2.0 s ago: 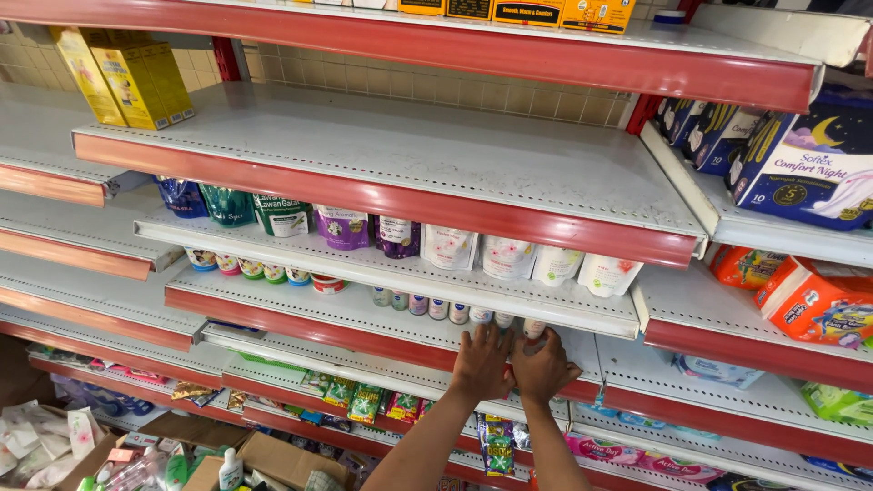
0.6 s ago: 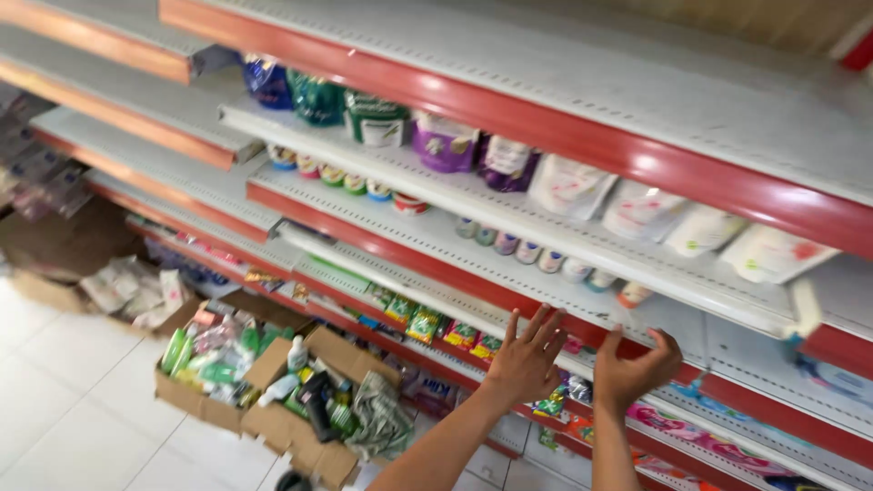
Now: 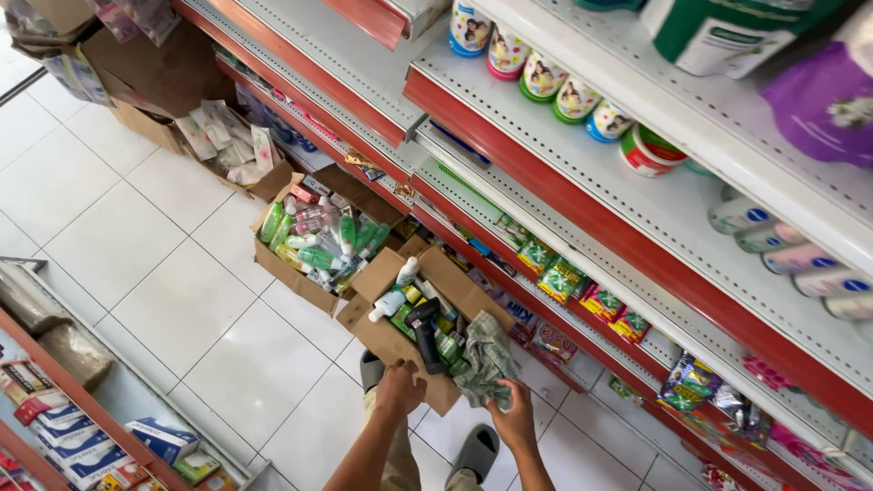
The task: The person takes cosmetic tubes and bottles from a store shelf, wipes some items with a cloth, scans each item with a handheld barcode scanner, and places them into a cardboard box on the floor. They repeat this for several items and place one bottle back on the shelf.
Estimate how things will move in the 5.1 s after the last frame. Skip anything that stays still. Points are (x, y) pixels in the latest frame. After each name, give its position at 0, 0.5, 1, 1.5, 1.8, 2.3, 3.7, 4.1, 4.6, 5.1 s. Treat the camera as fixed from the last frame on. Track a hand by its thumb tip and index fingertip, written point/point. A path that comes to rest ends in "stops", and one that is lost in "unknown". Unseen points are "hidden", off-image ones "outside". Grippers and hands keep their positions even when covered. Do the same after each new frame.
green checked cloth: (487, 360) (487, 360) (477, 344) (474, 339) (543, 371) (631, 439) (627, 463) (588, 387) (498, 341) (490, 347)
white Biore tube with blue cap: hidden hidden hidden (450, 272) (484, 301) (595, 316) (595, 464) (516, 397) (430, 341) (412, 300)
left hand: (421, 380)/(418, 370) (416, 302)/(415, 289) (433, 285)/(433, 286) (433, 262)/(435, 257) (467, 268)/(483, 274) (566, 362)/(579, 362) (626, 399)/(645, 394) (540, 371)/(537, 338) (409, 306)/(435, 285) (393, 279)/(421, 275)
right hand: (488, 401)/(501, 381) (464, 373)/(495, 348) (462, 374)/(474, 383) (544, 347)/(527, 342) (585, 355)/(590, 343) (626, 357)/(639, 342) (657, 400)/(665, 387) (604, 324)/(632, 313) (469, 359)/(479, 350) (405, 387)/(415, 353)

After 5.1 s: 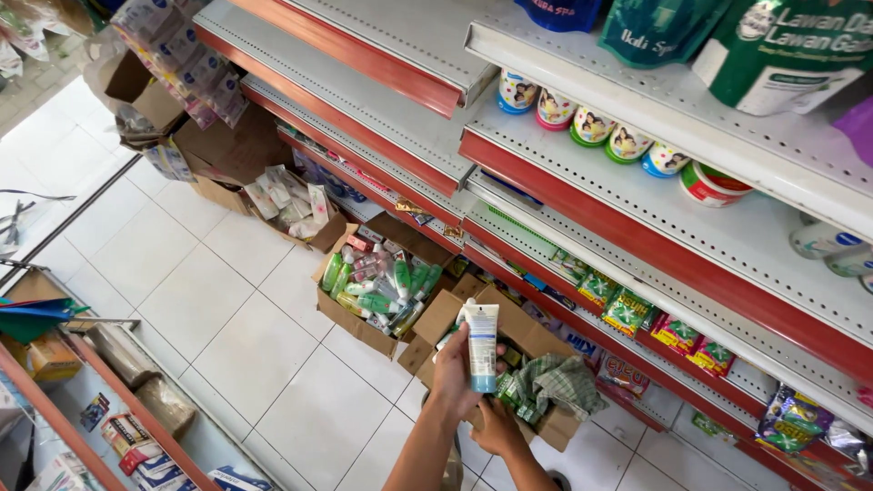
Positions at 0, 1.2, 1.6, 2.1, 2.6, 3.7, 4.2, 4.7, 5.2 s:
black handheld barcode scanner: hidden (601, 460) (650, 488) outside (653, 483) (497, 394) (508, 407) stops
white Biore tube with blue cap: (482, 346) (552, 333) (603, 367) (630, 396) (602, 372) (486, 356) (523, 353) (621, 367) outside
left hand: (462, 326)/(490, 321) (537, 328)/(550, 307) (586, 368)/(595, 345) (591, 370)/(621, 378) (568, 345)/(597, 357) (460, 364)/(479, 344) (529, 374)/(513, 335) (648, 404)/(610, 348) outside
right hand: (469, 434)/(478, 398) outside/(567, 470) outside/(636, 468) outside/(655, 477) outside/(636, 445) (495, 416)/(495, 383) (517, 404)/(517, 396) (620, 421)/(628, 393) (828, 479)/outside

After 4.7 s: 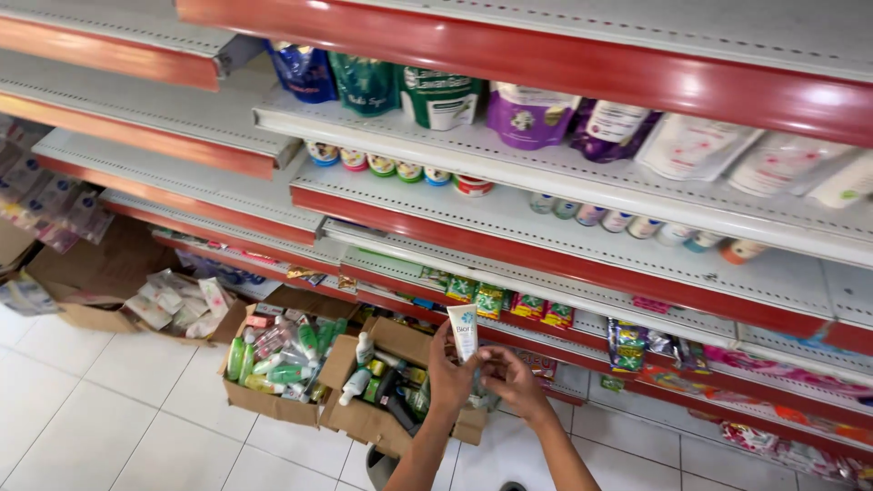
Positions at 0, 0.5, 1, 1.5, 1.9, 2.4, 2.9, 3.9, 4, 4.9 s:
white Biore tube with blue cap: (465, 334) (631, 318) (728, 257) (711, 259) (715, 257) (709, 255) (706, 256) (705, 247) (705, 244) (725, 237)
left hand: (487, 353)/(452, 322) (623, 340)/(612, 318) (709, 298)/(706, 263) (703, 299)/(691, 264) (699, 310)/(699, 278) (692, 313)/(695, 276) (688, 310)/(676, 267) (678, 309)/(680, 275) (678, 308)/(682, 276) (594, 367)/(597, 336)
right hand: (481, 378)/(481, 353) (606, 352)/(632, 334) (695, 286)/(714, 285) (690, 280)/(708, 280) (697, 289)/(715, 282) (689, 296)/(702, 274) (685, 298)/(702, 270) (667, 298)/(695, 258) (666, 299)/(696, 258) (630, 338)/(645, 325)

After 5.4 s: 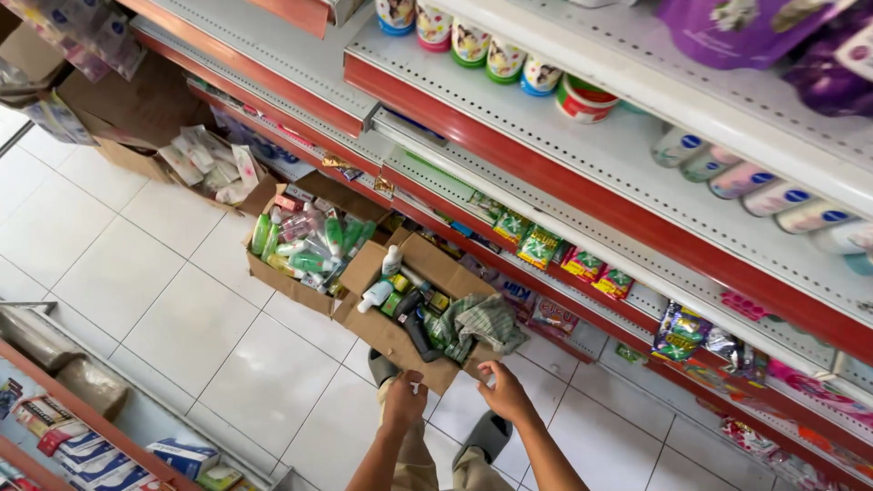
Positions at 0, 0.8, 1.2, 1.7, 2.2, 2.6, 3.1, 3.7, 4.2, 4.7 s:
green checked cloth: (484, 323) (484, 323) (484, 323) (484, 323) (484, 323) (484, 323) (484, 322) (540, 347) (555, 387) (669, 363)
white Biore tube with blue cap: hidden hidden hidden hidden hidden (401, 278) (407, 298) hidden hidden (605, 395)
left hand: (424, 384)/(422, 376) (435, 296)/(437, 297) (441, 301)/(442, 299) (435, 295)/(439, 292) (425, 275)/(432, 271) (381, 291)/(387, 282) (394, 310)/(412, 288) (489, 326)/(505, 317) (574, 379)/(581, 382) (592, 378)/(596, 366)
right hand: (478, 384)/(481, 365) (436, 356)/(452, 336) (433, 362)/(446, 343) (431, 372)/(446, 355) (435, 370)/(449, 362) (450, 369)/(457, 365) (516, 324)/(519, 323) (627, 446)/(638, 423) (599, 369)/(610, 340) (739, 346)/(726, 326)

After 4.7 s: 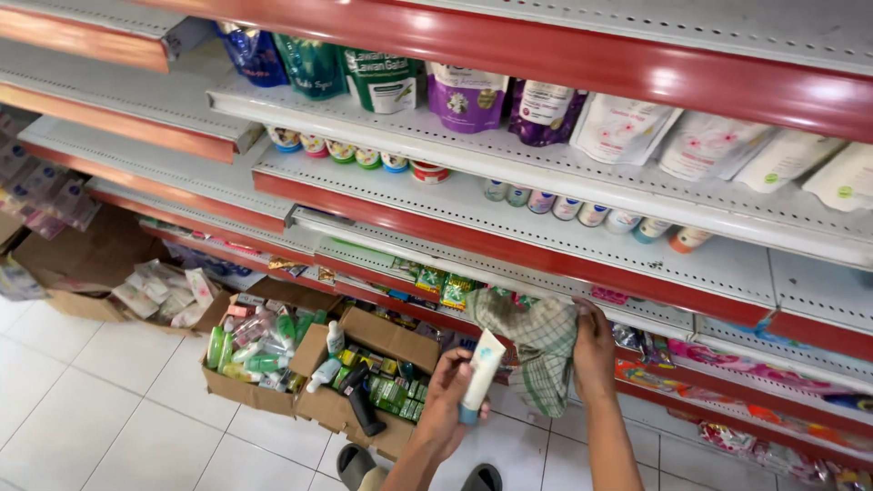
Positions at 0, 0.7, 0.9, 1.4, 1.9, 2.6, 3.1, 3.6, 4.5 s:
green checked cloth: (535, 341) (393, 324) (386, 323) (407, 312) (404, 368) (410, 376) stops
black handheld barcode scanner: (359, 397) (359, 397) (359, 397) (359, 397) (359, 397) (363, 378) (399, 371) (434, 380) (408, 376)
white Biore tube with blue cap: (480, 375) (435, 375) (423, 375) (394, 375) (300, 367) (294, 383) (345, 345) (421, 323) (401, 328)
left hand: (464, 362)/(472, 355) (411, 350)/(436, 350) (394, 353)/(417, 352) (378, 355)/(405, 374) (305, 361)/(310, 353) (285, 381)/(301, 375) (338, 350)/(346, 343) (397, 324)/(408, 330) (376, 327)/(388, 331)
right hand: (578, 312)/(571, 301) (394, 351)/(403, 339) (368, 378)/(377, 369) (411, 308)/(423, 306) (397, 364)/(421, 345) (365, 413)/(386, 393) (390, 410)/(394, 389) (434, 413)/(441, 377) (412, 411)/(418, 369)

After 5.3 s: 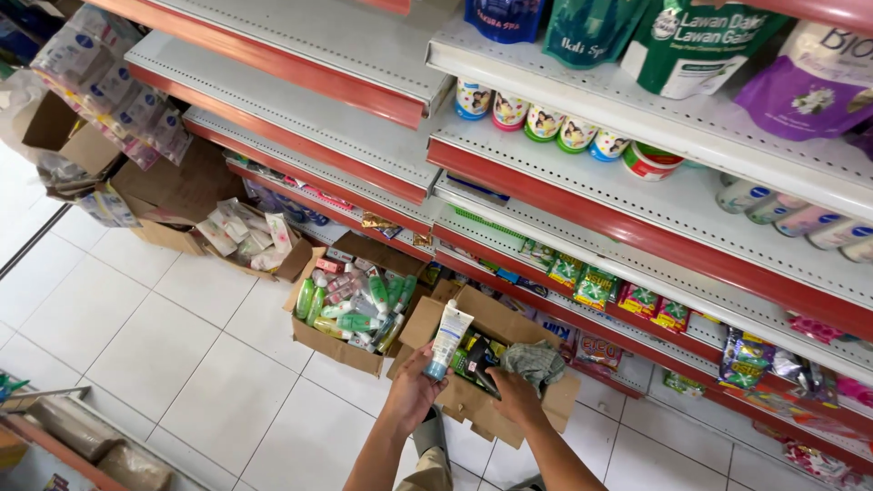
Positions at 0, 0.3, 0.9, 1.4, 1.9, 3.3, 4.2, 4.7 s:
white Biore tube with blue cap: (447, 340) (444, 348) (574, 359) (800, 372) outside outside outside outside
left hand: (428, 351)/(441, 341) (426, 361)/(437, 350) (601, 386)/(570, 349) (805, 410)/(790, 367) outside outside (871, 367)/outside (870, 367)/outside
right hand: (493, 403)/(488, 370) (504, 405)/(490, 380) (593, 405)/(589, 378) (776, 415)/(791, 389) outside outside outside outside

